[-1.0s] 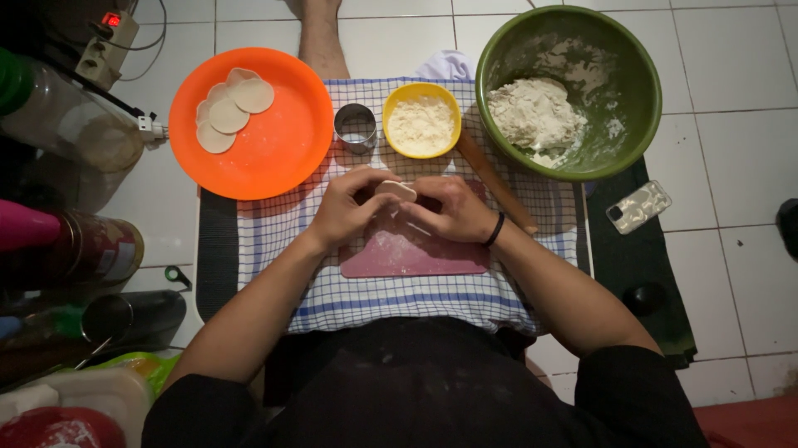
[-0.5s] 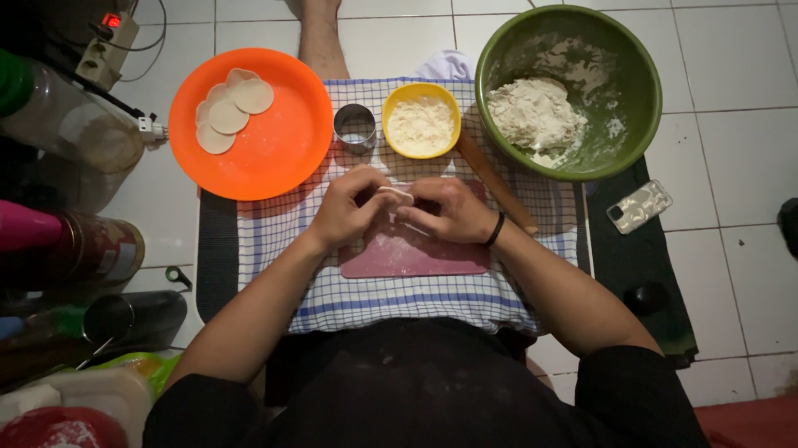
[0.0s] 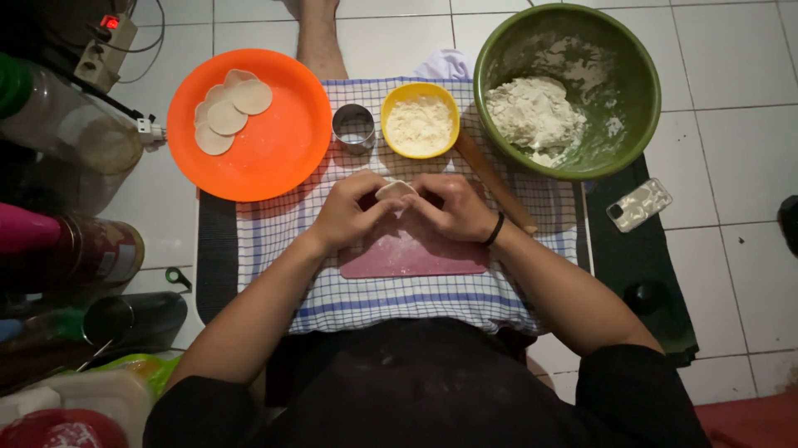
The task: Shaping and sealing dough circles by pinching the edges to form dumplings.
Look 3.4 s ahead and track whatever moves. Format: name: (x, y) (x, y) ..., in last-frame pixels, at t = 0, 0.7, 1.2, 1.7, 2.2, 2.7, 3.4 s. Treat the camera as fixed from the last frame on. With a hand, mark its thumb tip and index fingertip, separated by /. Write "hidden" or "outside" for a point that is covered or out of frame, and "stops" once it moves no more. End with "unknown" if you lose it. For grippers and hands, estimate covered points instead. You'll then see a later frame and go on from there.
left hand: (403, 203)/(395, 199) (396, 193)/(397, 195) (394, 193)/(397, 195) (396, 194)/(394, 199) (396, 192)/(396, 186) (379, 181)/(382, 184) (400, 203)/(400, 191)
right hand: (406, 199)/(408, 202) (402, 207)/(413, 218) (396, 212)/(407, 214) (389, 222)/(401, 221) (397, 208)/(411, 216) (398, 205)/(406, 213) (393, 211)/(405, 216)

